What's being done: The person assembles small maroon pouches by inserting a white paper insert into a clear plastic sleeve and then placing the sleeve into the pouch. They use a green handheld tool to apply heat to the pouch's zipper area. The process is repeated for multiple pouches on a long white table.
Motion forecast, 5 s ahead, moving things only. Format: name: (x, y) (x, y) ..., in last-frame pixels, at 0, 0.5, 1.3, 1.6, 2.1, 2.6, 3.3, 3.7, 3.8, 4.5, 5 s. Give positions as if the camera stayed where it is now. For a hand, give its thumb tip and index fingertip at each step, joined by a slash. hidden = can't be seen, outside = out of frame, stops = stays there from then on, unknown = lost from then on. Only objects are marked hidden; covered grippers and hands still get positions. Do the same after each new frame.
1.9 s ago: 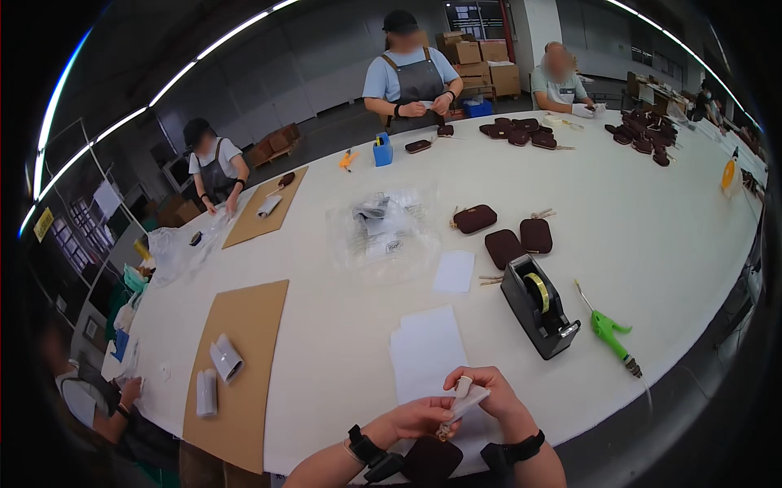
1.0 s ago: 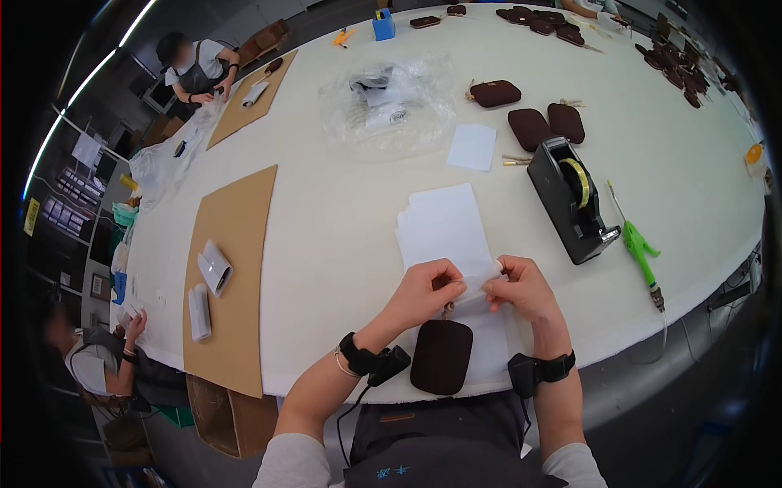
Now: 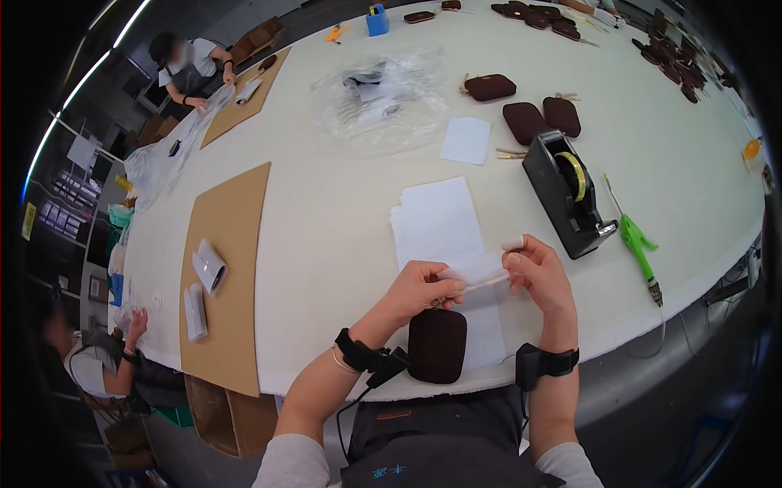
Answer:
right hand: (503, 259)/(502, 256) (498, 267)/(500, 266) (474, 283)/(470, 269) (484, 269)/(483, 262) (496, 270)/(490, 267) (479, 278)/(476, 272) (610, 221)/(613, 212) (606, 222)/(617, 211) (607, 234)/(620, 223) (489, 277)/(509, 265) (484, 274)/(503, 233)

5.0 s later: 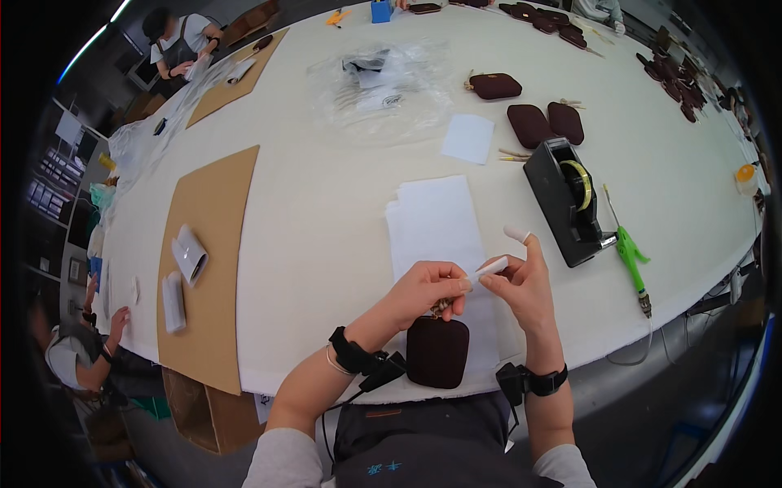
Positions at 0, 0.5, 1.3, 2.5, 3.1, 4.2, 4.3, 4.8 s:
maroon zip pouch: (436, 353) (437, 361) (448, 363) hidden hidden (334, 203) stops
maroon zip pouch: (495, 85) (495, 85) (495, 85) (501, 84) (500, 95) (388, 342) (388, 338) (392, 329)
small white tissue sheet: (486, 271) (490, 291) (477, 286) hidden hidden (373, 152) stops
small white tissue sheet: hidden hidden hidden hidden hidden (467, 135) (467, 135) (467, 152)
left hand: (469, 283)/(468, 291) (471, 298)/(470, 309) (470, 313)/(472, 319) (483, 105)/(478, 78) (472, 131)/(490, 103) (401, 291)/(412, 285) (408, 291)/(418, 284) (412, 278)/(418, 274)
right hand: (483, 278)/(504, 237) (489, 293)/(510, 237) (486, 285)/(501, 245) (487, 271)/(488, 265) (485, 260)/(479, 260) (467, 231)/(471, 226) (475, 175)/(479, 173) (486, 164)/(488, 157)

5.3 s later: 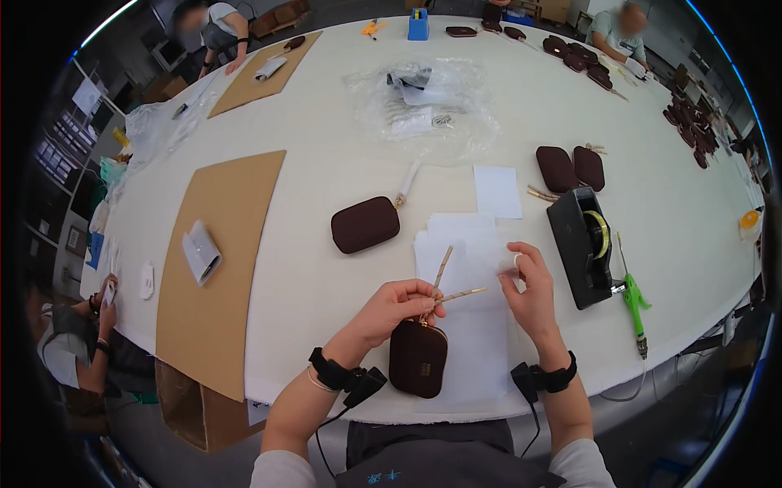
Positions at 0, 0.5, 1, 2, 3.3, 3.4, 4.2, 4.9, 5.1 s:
maroon zip pouch: (418, 357) (433, 367) (431, 374) (434, 370) (438, 379) (438, 379) (449, 367) (457, 369) (461, 371)
small white tissue sheet: (489, 262) (480, 278) (471, 291) (471, 307) (476, 305) (477, 303) (486, 292) (493, 295) (497, 295)
left hand: (432, 302)/(439, 300) (441, 303)/(447, 302) (445, 309)/(450, 310) (446, 303)/(449, 304) (465, 330)/(467, 318) (465, 329)/(466, 318) (457, 316)/(454, 284) (455, 323)/(457, 316) (455, 328)/(460, 322)
right hand: (505, 277)/(508, 266) (496, 301)/(511, 257) (484, 310)/(492, 263) (458, 328)/(457, 311) (485, 308)/(488, 299) (486, 307)/(490, 295) (483, 308)/(482, 304) stops

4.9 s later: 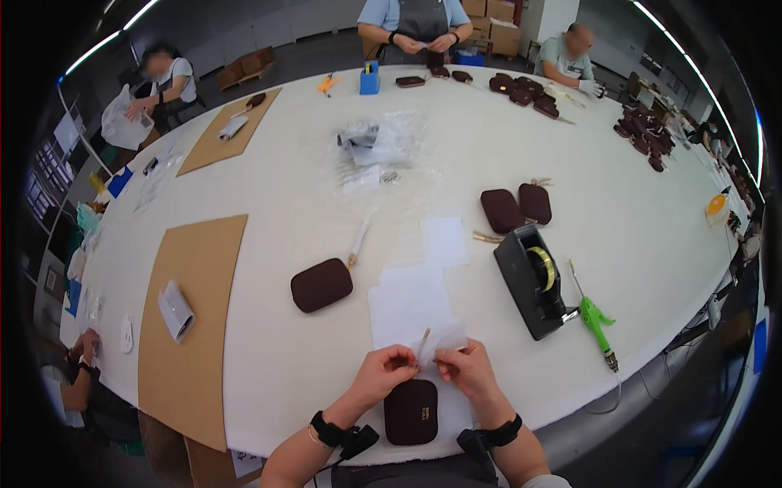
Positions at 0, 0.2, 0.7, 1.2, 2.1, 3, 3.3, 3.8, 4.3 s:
maroon zip pouch: (411, 411) (412, 410) (410, 415) (406, 417) (407, 418) (413, 431) (408, 422) stops
small white tissue sheet: (442, 342) (444, 340) (439, 345) (429, 347) (444, 376) (444, 366) (435, 360) stops
left hand: (414, 370)/(415, 363) (414, 374)/(418, 368) (418, 367)/(417, 352) (420, 366)/(425, 361) (424, 368)/(420, 364) (430, 375)/(439, 373) (423, 370)/(424, 372) (421, 379)/(421, 380) (420, 376)/(420, 381)
right hand: (438, 352)/(438, 351) (438, 351)/(439, 353) (443, 350)/(442, 350) (440, 363)/(439, 356) (456, 357)/(457, 360) (448, 350)/(441, 343) (456, 353)/(447, 358) (456, 359)/(457, 359) (444, 373)/(447, 370)

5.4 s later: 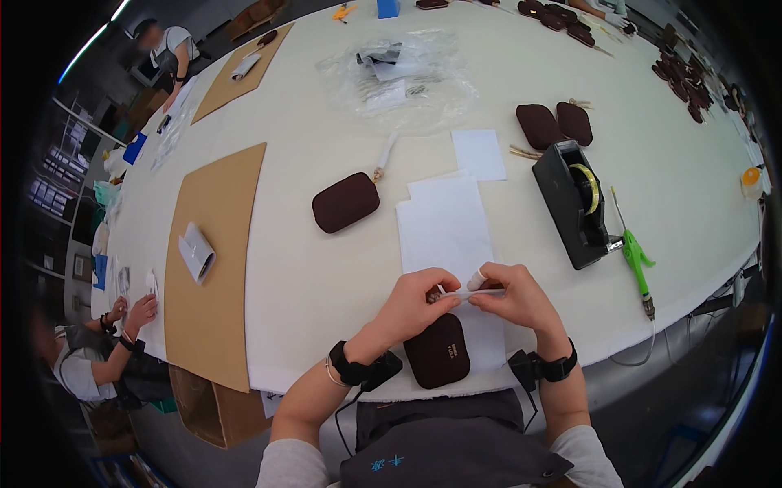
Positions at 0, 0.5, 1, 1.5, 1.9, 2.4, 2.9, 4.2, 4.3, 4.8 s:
maroon zip pouch: (436, 351) (436, 356) (435, 354) (429, 353) (429, 354) (435, 353) (442, 356) (447, 373) (448, 373) (346, 294)
small white tissue sheet: (470, 294) (472, 294) (458, 293) (462, 284) (459, 280) (461, 275) (479, 279) (473, 291) (471, 286) (367, 211)
left hand: (457, 300)/(453, 290) (464, 303)/(458, 296) (458, 302)/(451, 293) (451, 299)/(442, 299) (450, 300)/(442, 300) (456, 296)/(451, 298) (471, 300)/(465, 301) (454, 294)/(456, 311) (451, 293)/(453, 310) (352, 229)/(354, 232)
right hand: (473, 298)/(476, 288) (482, 299)/(483, 288) (477, 296)/(478, 289) (599, 232)/(606, 224) (606, 234)/(615, 222) (610, 260)/(626, 249) (493, 289)/(516, 267) (467, 298)/(484, 252) (464, 299)/(476, 250) (503, 163)/(506, 135)

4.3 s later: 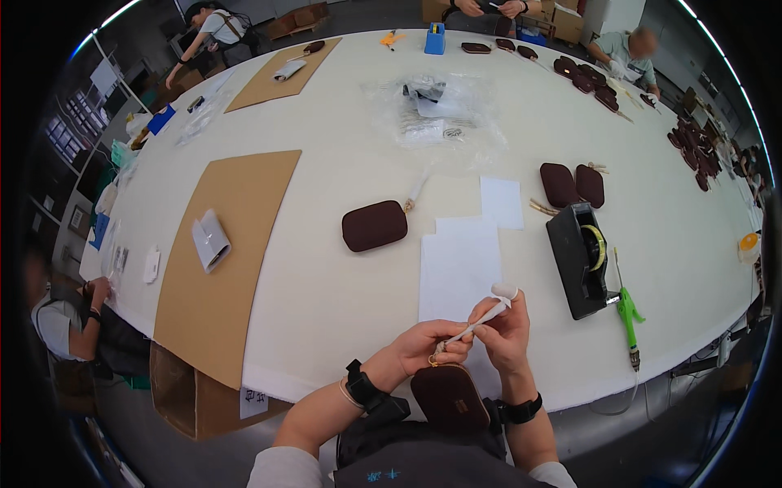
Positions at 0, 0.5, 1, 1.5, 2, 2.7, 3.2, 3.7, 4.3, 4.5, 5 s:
maroon zip pouch: (450, 398) (360, 311) (374, 308) (363, 301) stops
maroon zip pouch: (558, 184) (558, 184) (537, 163) (437, 326) (415, 335) (435, 350) (438, 358) (433, 363) (439, 360) (439, 359) (440, 369)
small white tissue sheet: (480, 321) (392, 237) (409, 248) (399, 251) stops
small white tissue sheet: hidden (502, 201) (502, 201) (502, 201) (499, 202) (536, 272) (499, 288) (486, 293) (483, 303) (481, 296) (482, 296)
left hand: (464, 324)/(464, 340) (379, 251)/(379, 254) (393, 274)/(394, 250) (438, 307)/(439, 284) (474, 328)/(469, 318) (455, 295)/(461, 300) (463, 300)/(465, 293) (465, 308)/(464, 309) (460, 300)/(461, 301) (455, 296)/(457, 298) (463, 311)/(464, 311)
right hand: (476, 331)/(494, 289) (522, 214)/(529, 189) (541, 176)/(543, 154) (486, 279)/(477, 260) (505, 204)/(507, 202) (530, 288)/(555, 250) (502, 305)/(520, 261) (492, 311)/(504, 263) (482, 317)/(494, 269) (490, 322)/(501, 268) (494, 307)/(494, 299)

